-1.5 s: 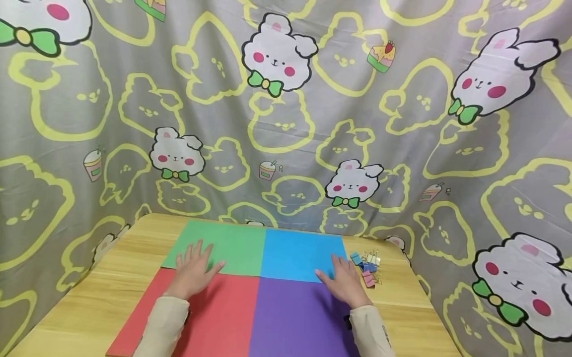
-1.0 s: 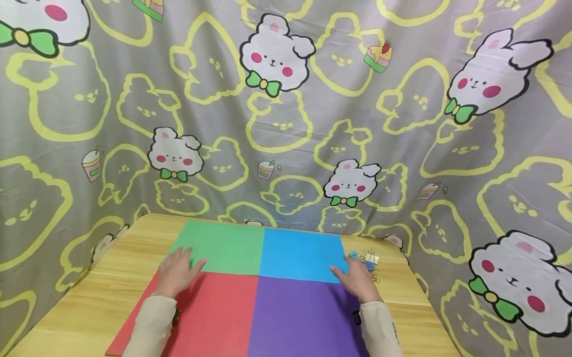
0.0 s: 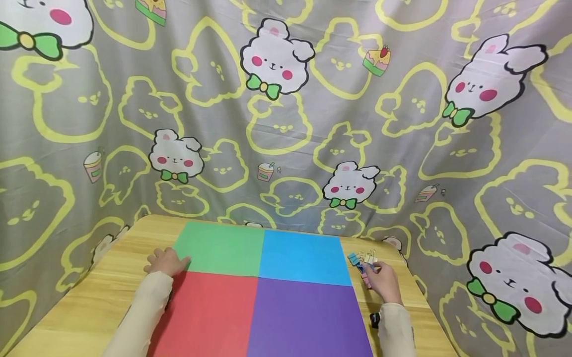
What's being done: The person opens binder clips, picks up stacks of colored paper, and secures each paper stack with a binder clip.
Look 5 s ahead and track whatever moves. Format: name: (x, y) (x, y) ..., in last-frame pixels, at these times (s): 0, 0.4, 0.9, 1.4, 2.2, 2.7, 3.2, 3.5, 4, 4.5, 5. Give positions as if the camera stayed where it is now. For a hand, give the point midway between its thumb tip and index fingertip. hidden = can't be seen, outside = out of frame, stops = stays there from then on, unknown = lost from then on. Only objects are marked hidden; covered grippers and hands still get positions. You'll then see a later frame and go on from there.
right hand: (371, 267) (382, 271) (378, 278) (375, 280) (376, 282) (375, 281) (374, 279) (376, 277) (375, 276) (369, 281) (372, 276)

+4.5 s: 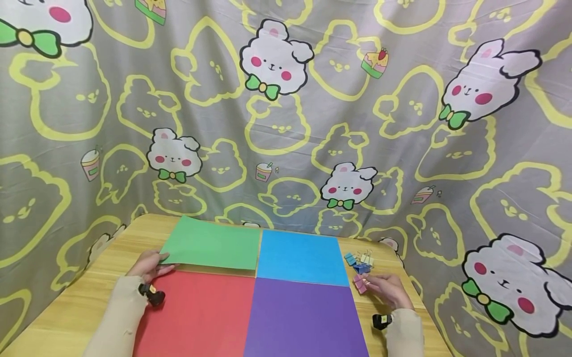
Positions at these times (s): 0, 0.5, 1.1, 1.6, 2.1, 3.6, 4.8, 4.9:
green paper stack: (214, 244) (213, 243) (214, 241) (218, 237) (224, 232) (242, 237) (250, 244) (249, 245)
pink binder clip: (360, 285) (359, 277) (358, 272) (358, 269) (356, 267) (353, 263) (345, 262) (345, 261)
left hand: (165, 255) (165, 255) (168, 254) (171, 249) (172, 244) (189, 246) (196, 253) (197, 253)
right hand: (365, 281) (369, 276) (368, 274) (368, 272) (366, 270) (364, 266) (356, 265) (355, 265)

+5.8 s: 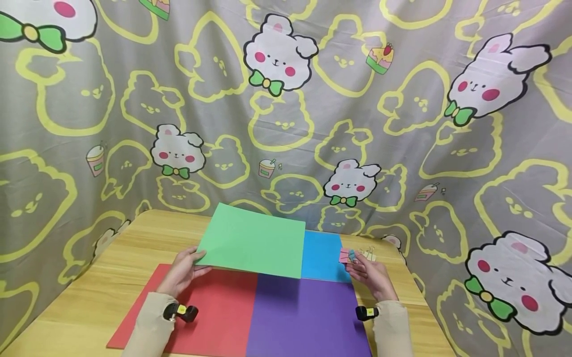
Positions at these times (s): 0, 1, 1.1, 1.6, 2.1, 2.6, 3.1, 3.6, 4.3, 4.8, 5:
green paper stack: (256, 242) (257, 244) (257, 244) (259, 244) (261, 244) (263, 245) stops
pink binder clip: (344, 256) (342, 255) (343, 255) (341, 255) (340, 255) (338, 255) (337, 254) (335, 255) stops
left hand: (204, 251) (206, 250) (207, 251) (209, 251) (210, 251) (214, 251) stops
right hand: (356, 258) (353, 257) (352, 257) (352, 257) (351, 256) (350, 256) (348, 257) (346, 257) stops

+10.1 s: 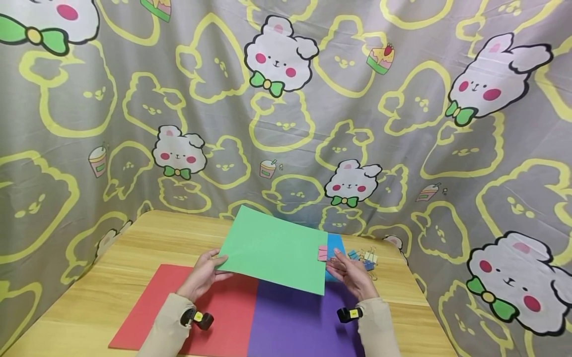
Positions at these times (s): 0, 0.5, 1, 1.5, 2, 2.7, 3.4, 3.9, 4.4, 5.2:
right hand: (336, 256) (336, 255) (335, 255) (336, 252) (333, 252) (327, 255) (326, 257) (326, 257) (324, 259) (319, 253)

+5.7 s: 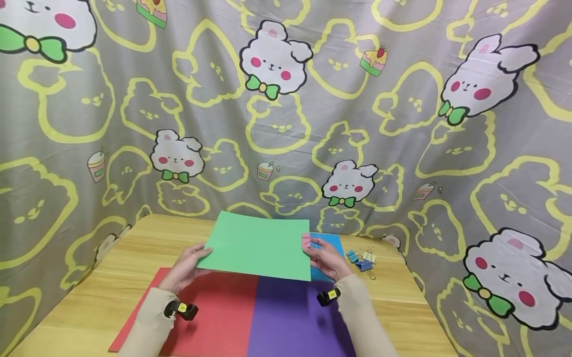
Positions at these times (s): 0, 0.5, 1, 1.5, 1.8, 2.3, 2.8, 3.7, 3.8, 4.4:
green paper stack: (257, 247) (249, 243) (238, 242) (232, 241) (230, 242) (225, 242) (220, 245) stops
pink binder clip: (306, 241) (295, 234) (285, 233) (279, 233) (275, 235) (269, 237) (263, 240) stops
left hand: (212, 248) (203, 246) (193, 244) (188, 243) (186, 243) (181, 245) (177, 247) (171, 248) stops
right hand: (307, 245) (296, 238) (287, 237) (279, 238) (276, 238) (269, 244) (263, 248) (256, 247) (257, 246) (260, 244)

